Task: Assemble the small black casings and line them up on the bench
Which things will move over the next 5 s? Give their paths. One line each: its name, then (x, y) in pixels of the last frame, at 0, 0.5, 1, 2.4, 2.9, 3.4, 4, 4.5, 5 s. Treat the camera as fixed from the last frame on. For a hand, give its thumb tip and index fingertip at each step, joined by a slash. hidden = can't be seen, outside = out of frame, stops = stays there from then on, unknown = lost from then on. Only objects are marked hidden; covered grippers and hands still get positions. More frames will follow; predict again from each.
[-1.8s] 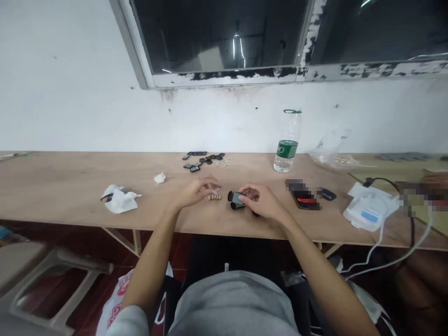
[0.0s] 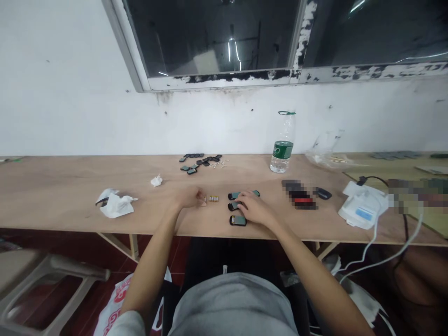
small black casing with grey-green face: (236, 206) (237, 206) (236, 197) (237, 207) stops
right hand: (239, 205)/(233, 204) (238, 209)/(235, 203) (236, 200)/(234, 195) (240, 203)/(236, 206) (254, 193)/(250, 193) (252, 196)/(244, 197) (242, 197)/(234, 198) (240, 199)/(237, 198) (236, 191)/(233, 188)

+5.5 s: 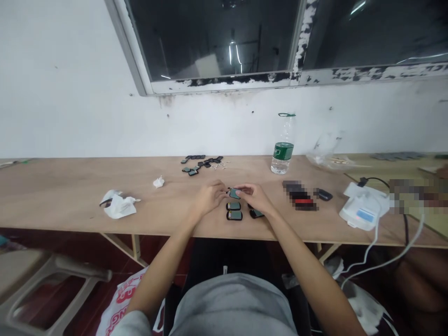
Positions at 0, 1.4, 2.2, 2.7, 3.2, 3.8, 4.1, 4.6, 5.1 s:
small black casing with grey-green face: hidden (253, 195) (258, 194) (247, 189) (240, 190) (239, 194) (253, 193) (251, 196) (250, 196)
left hand: (227, 193)/(228, 194) (210, 204)/(211, 197) (212, 202)/(211, 199) (220, 192)/(223, 192) (234, 191)/(237, 189) (237, 199)/(232, 190) (226, 196)/(225, 191) (216, 201)/(215, 195) (216, 203)/(214, 200)
right hand: (235, 192)/(233, 189) (262, 194)/(254, 194) (259, 197)/(258, 195) (249, 189)/(248, 188) (241, 188)/(241, 187) (241, 193)/(239, 190) (254, 191)/(253, 190) (257, 195)/(261, 199) (256, 204)/(261, 204)

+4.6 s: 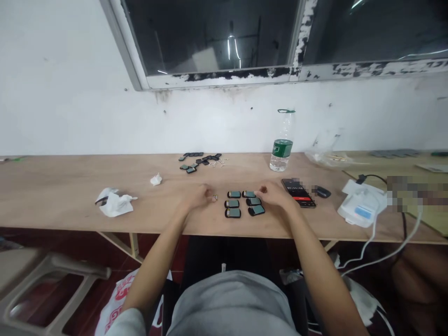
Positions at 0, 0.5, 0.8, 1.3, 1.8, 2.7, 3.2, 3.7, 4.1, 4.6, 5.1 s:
small black casing with grey-green face: (253, 202) (253, 201) (249, 194) (239, 189) (238, 191) (252, 199) stops
small black casing with grey-green face: (256, 210) (256, 210) (256, 210) (256, 210) (256, 210) (256, 210) (255, 213) (246, 196) (239, 191) (239, 193) (247, 201)
tiny gold metal insert: (216, 198) (216, 198) (216, 198) (216, 198) (216, 198) (216, 198) (215, 197) (222, 194) (229, 191) (232, 192) hidden
left hand: (215, 199)/(213, 193) (214, 201)/(213, 198) (214, 196)/(212, 194) (234, 192)/(236, 186) (235, 193)/(235, 188) (248, 212)/(252, 215) (219, 198)/(221, 196) unknown
right hand: (256, 193)/(259, 196) (254, 202)/(260, 202) (250, 194)/(252, 193) (241, 188)/(240, 188) (240, 190)/(239, 189) (254, 199)/(257, 198) (260, 216)/(263, 210) (249, 197)/(247, 193) (242, 191)/(241, 188) (240, 193)/(239, 190) (247, 202)/(247, 198)

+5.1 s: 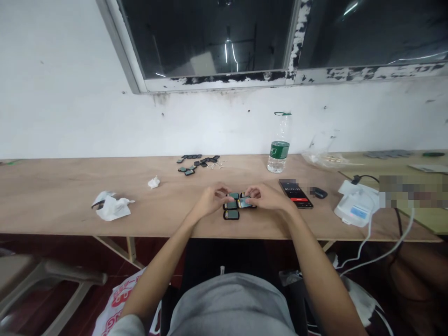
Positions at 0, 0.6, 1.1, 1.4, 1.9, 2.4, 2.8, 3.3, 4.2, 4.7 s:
small black casing with grey-green face: (247, 196) (247, 196) (247, 196) (247, 195) (257, 191) (240, 192) (237, 192) (237, 191) (251, 187) (250, 192)
small black casing with grey-green face: (245, 203) (250, 212) stops
left hand: (234, 200)/(231, 194) (216, 194)/(214, 195) (213, 198)/(212, 197) (213, 198)/(212, 197) (214, 198)/(213, 198) (228, 192)/(231, 189) (229, 194)/(237, 187) (222, 191)/(235, 185) (215, 185)/(218, 185) (214, 198)/(215, 199)
right hand: (245, 203)/(246, 200) (259, 195)/(264, 199) (258, 198)/(261, 200) (252, 194)/(247, 193) (256, 194)/(255, 192) (242, 189)/(242, 187) (236, 190)/(236, 188) (235, 187)/(236, 186) (252, 186)/(250, 185) (255, 192)/(246, 191)

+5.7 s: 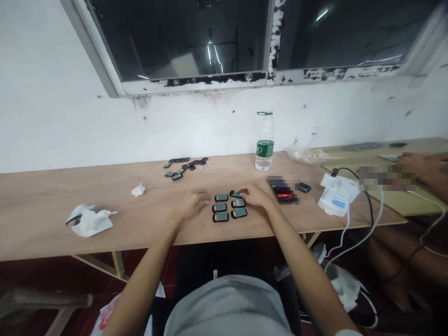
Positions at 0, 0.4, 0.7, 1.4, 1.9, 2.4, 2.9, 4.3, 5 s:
left hand: (210, 200)/(212, 200) (216, 202)/(221, 203) (213, 200)/(219, 200) (210, 200)/(214, 191) (217, 197)/(220, 190) (211, 195)/(221, 191) (209, 195)/(221, 189) (204, 205)/(207, 203) (203, 200)/(205, 198)
right hand: (242, 195)/(234, 193) (243, 195)/(234, 195) (240, 194)/(233, 192) (235, 192)/(230, 189) (221, 191)/(220, 189) (221, 190)/(220, 188) (221, 189)/(220, 187) (225, 197)/(218, 192) (221, 210)/(224, 208)

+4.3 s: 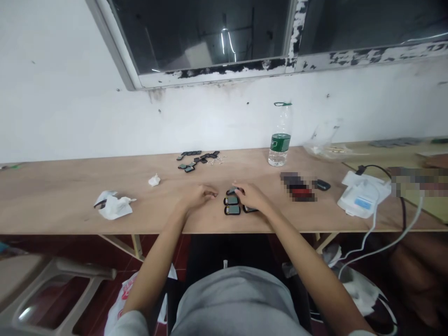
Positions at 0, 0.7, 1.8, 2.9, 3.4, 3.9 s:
small black casing with grey-green face: (231, 201) (231, 201) (232, 187) (231, 199) stops
small black casing with grey-green face: (249, 198) (249, 198) (249, 198) hidden (250, 199) (243, 191)
left hand: (215, 197)/(218, 195) (214, 192)/(216, 191) (217, 190)/(231, 185) (206, 198)/(210, 192) (204, 189)/(207, 190) (222, 189)/(226, 190)
right hand: (236, 191)/(229, 185) (232, 202)/(235, 201) (231, 186)/(231, 185) (238, 191)/(237, 194) (251, 199)/(257, 200) (245, 190)/(244, 188)

